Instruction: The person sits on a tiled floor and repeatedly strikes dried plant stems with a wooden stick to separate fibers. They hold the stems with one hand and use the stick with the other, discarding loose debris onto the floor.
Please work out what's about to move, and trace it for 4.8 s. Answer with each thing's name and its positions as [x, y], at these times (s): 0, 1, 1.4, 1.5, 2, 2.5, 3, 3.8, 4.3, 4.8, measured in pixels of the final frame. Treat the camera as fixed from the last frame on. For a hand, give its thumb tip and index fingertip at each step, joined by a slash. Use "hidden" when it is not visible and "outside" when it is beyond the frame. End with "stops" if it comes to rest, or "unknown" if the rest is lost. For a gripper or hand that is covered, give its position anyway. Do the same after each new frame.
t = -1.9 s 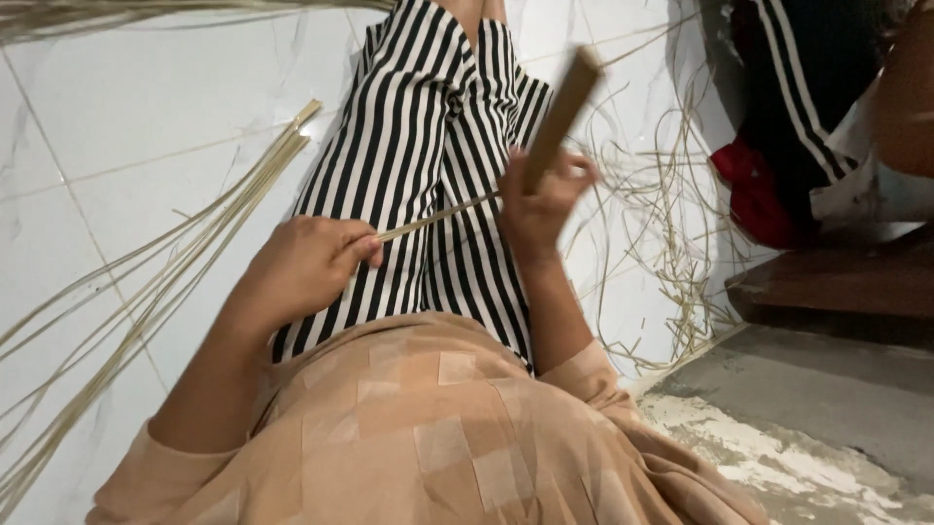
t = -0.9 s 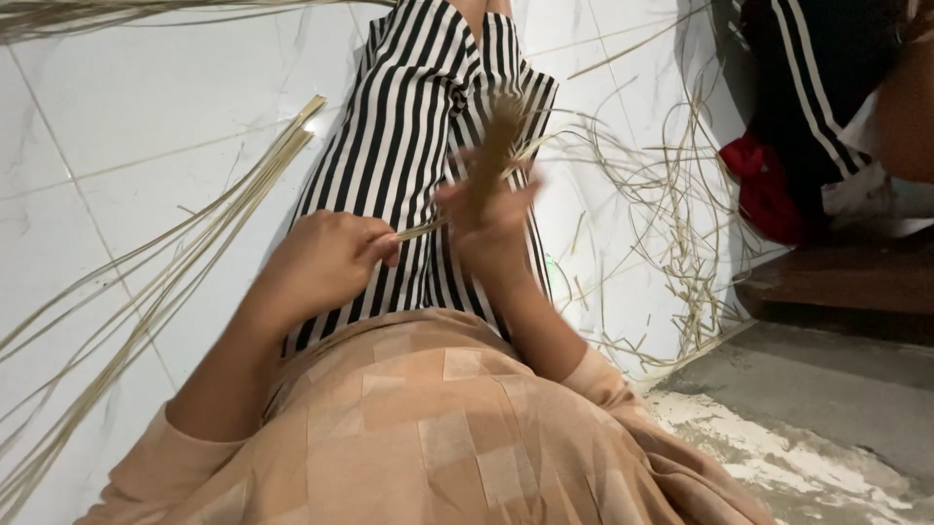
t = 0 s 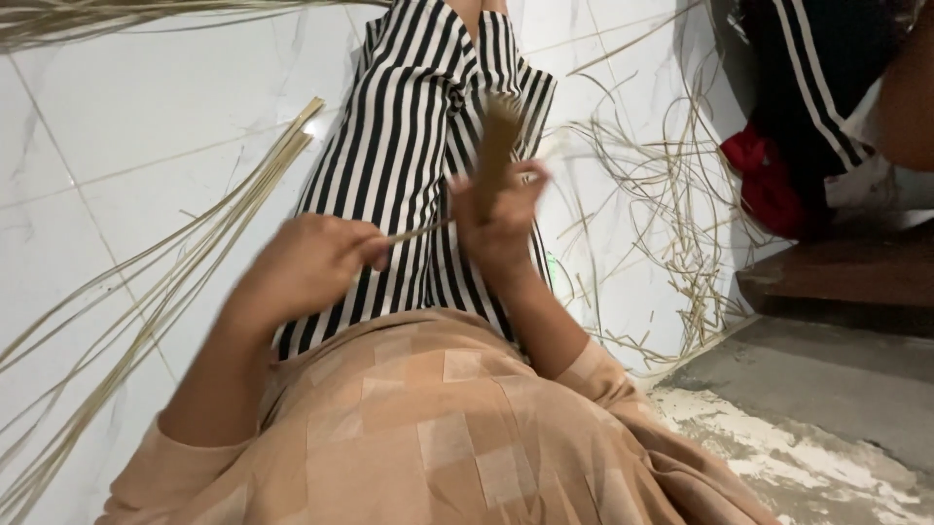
flat wooden stick: [495, 155] [625, 88] [630, 101] [566, 121] [427, 143] [510, 96] [534, 111] [412, 188] [431, 197] [532, 144]
small bunch of dried plant stems: [423, 229] [453, 194] [463, 158] [442, 184] [416, 229] [446, 206] [450, 220] [524, 151] [533, 163] [461, 214]
left hand: [374, 248]/[371, 278] [340, 242]/[352, 251] [367, 212]/[381, 196] [383, 216]/[397, 198] [402, 238]/[408, 240] [405, 235]/[404, 255] [405, 247]/[399, 269] [413, 257]/[412, 263] [428, 256]/[418, 269] [435, 232]/[422, 255]
right hand: [457, 176]/[479, 178] [561, 126]/[561, 155] [556, 134]/[535, 145] [497, 160]/[482, 168] [413, 189]/[427, 216] [468, 143]/[479, 171] [487, 140]/[496, 168] [419, 193]/[434, 211] [434, 207]/[444, 187] [495, 174]/[506, 195]

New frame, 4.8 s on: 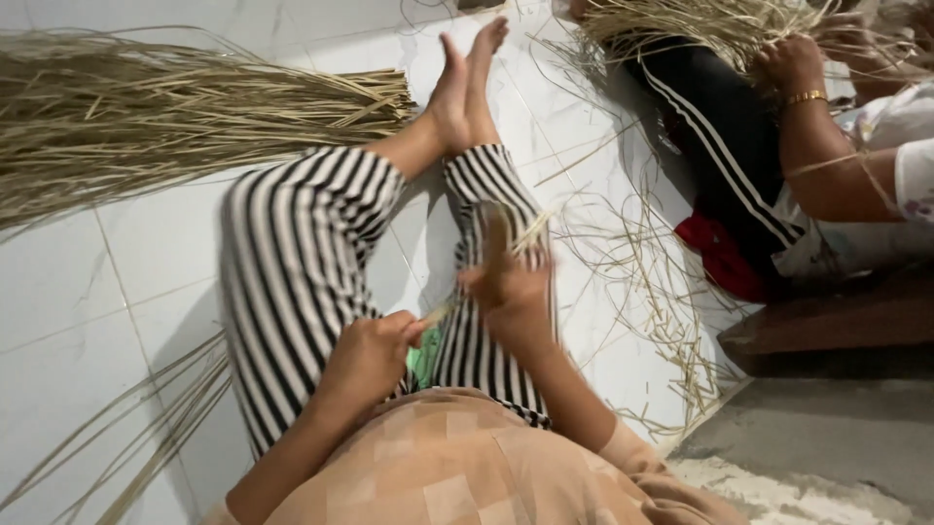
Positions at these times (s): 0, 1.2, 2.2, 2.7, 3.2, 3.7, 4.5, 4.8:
flat wooden stick: [495, 251] hidden [415, 231] [388, 193] [478, 165] [508, 179] [401, 261] [504, 198]
small bunch of dried plant stems: [442, 311] [423, 279] [379, 296] [369, 290] [402, 274] [417, 287] [454, 230] [397, 290]
left hand: [421, 327]/[411, 348] [394, 292]/[382, 305] [350, 319]/[342, 335] [343, 310]/[338, 338] [342, 330]/[342, 360] [356, 333]/[355, 358] [366, 322]/[363, 343] [332, 328]/[331, 356]
right hand: [468, 276]/[479, 292] [430, 245]/[436, 257] [402, 238]/[402, 247] [378, 228]/[393, 254] [450, 199]/[457, 213] [458, 208]/[471, 228] [379, 273]/[390, 288] [466, 217]/[464, 243]

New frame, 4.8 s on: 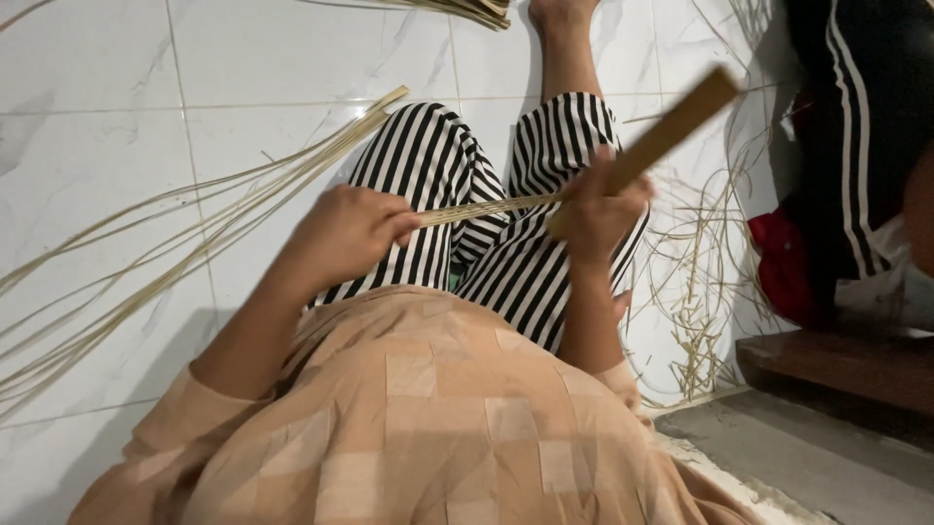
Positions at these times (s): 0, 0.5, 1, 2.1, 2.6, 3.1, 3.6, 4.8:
flat wooden stick: [652, 143] [587, 145] [498, 162] [729, 171] [493, 132] [594, 107] [479, 163] [652, 88]
small bunch of dried plant stems: [489, 207] [471, 220] [574, 159] [519, 185] [581, 180] [500, 217] [456, 245] [500, 205]
left hand: [408, 224]/[398, 252] [419, 229]/[417, 248] [437, 230]/[426, 252] [382, 201]/[393, 203] [454, 218]/[460, 212] [445, 263]/[434, 287] [432, 263]/[416, 290] [405, 244]/[394, 274]
right hand: [597, 150]/[579, 179] [527, 172]/[522, 192] [470, 183]/[489, 181] [670, 165]/[633, 181] [466, 177]/[469, 206] [565, 138]/[562, 168] [470, 182]/[482, 208] [612, 104]/[594, 131]

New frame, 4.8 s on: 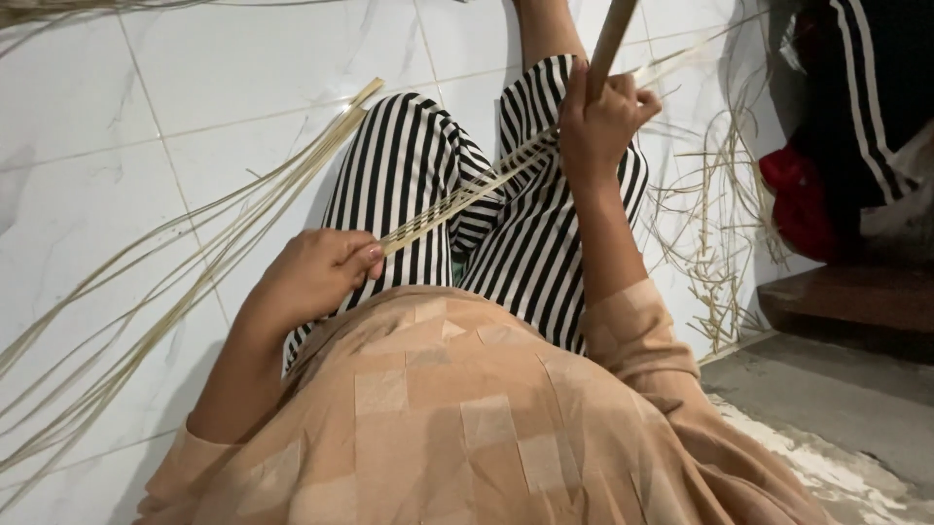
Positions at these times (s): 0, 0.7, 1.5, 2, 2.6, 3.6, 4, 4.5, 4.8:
flat wooden stick: [610, 44] [528, 84] [415, 175] [446, 151] [552, 68] [608, 155] [423, 164] [678, 112] [588, 127]
small bunch of dried plant stems: [470, 193] [441, 206] [530, 163] [537, 136] [465, 201] [430, 175] [563, 145] [514, 201] [515, 197]
left hand: [379, 247]/[374, 278] [367, 248]/[356, 282] [393, 265]/[379, 283] [406, 247]/[397, 254] [396, 245]/[395, 275] [361, 233]/[372, 233] [435, 240]/[434, 247] [311, 284]/[331, 284] [216, 267]/[227, 286]
right hand: [570, 68]/[558, 99] [488, 117]/[498, 155] [411, 203]/[429, 196] [423, 188]/[434, 202] [536, 104]/[526, 129] [604, 166]/[611, 156] [437, 207]/[446, 213] [678, 99]/[686, 91] [756, 118]/[746, 129]

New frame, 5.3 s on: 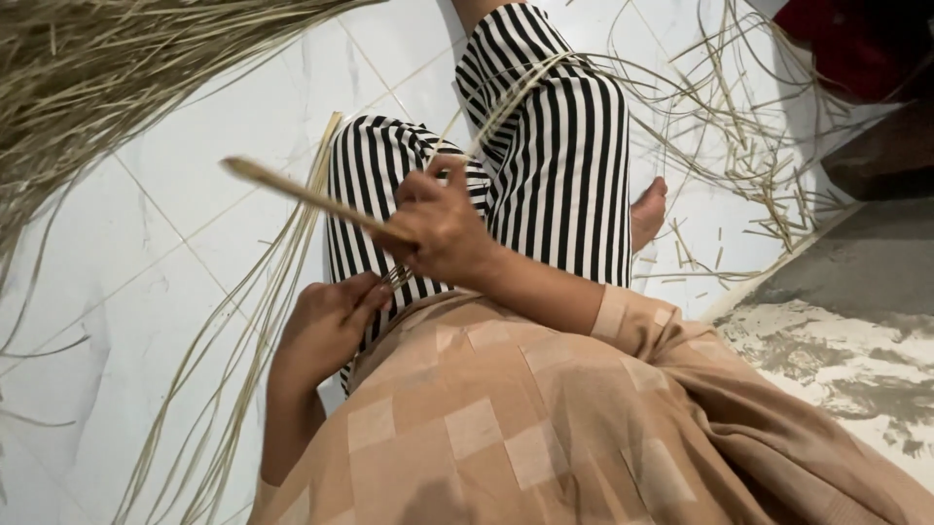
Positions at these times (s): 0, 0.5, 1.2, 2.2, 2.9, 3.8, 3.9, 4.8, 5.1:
flat wooden stick: [318, 200] [317, 166] [418, 168] [457, 66] [405, 85] [488, 98] [567, 78] [503, 143] [371, 126]
small bunch of dried plant stems: [489, 128] [483, 131] [420, 257] [404, 233] [403, 240] [439, 238] [462, 228] [414, 212] [512, 161]
left hand: [384, 289]/[385, 300] [389, 278]/[382, 299] [383, 286]/[381, 315] [321, 299]/[320, 328] [347, 288]/[349, 315] [369, 298]/[369, 333] [348, 321]/[355, 350] [377, 272]/[391, 258] [396, 265]/[407, 267]
right hand: [374, 227]/[399, 237] [391, 204]/[409, 216] [441, 158]/[450, 162] [453, 130]/[460, 148] [429, 164]/[442, 184] [502, 121]/[516, 149] [569, 80]/[574, 110] [492, 145]/[447, 166] [394, 229]/[402, 235]

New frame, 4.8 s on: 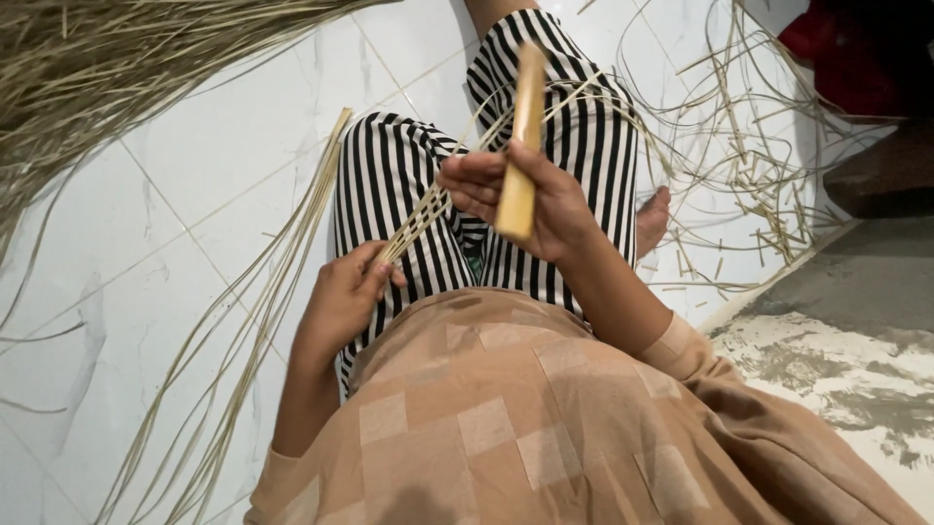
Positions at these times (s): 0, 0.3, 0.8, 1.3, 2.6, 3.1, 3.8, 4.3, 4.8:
flat wooden stick: [522, 143] [392, 122] [440, 91] [630, 44] [391, 143] [651, 51] [352, 178] [602, 69] [298, 227]
small bunch of dried plant stems: [429, 209] [528, 162] [457, 236] [478, 211] [449, 245] [488, 215] [522, 136] [471, 223] [533, 167]
left hand: [388, 267]/[402, 254] [407, 261]/[419, 263] [428, 280]/[434, 300] [342, 318]/[350, 337] [429, 274]/[428, 296] [348, 311]/[362, 327] [414, 277]/[417, 285] [353, 304]/[360, 325] [399, 284]/[399, 293]
right hand: [511, 145]/[465, 163] [410, 224]/[416, 231] [454, 152]/[473, 174] [620, 44]/[613, 90] [424, 182]/[449, 204] [637, 40]/[641, 38] [404, 221]/[427, 229] [583, 75]/[595, 102] [382, 272]/[390, 259]

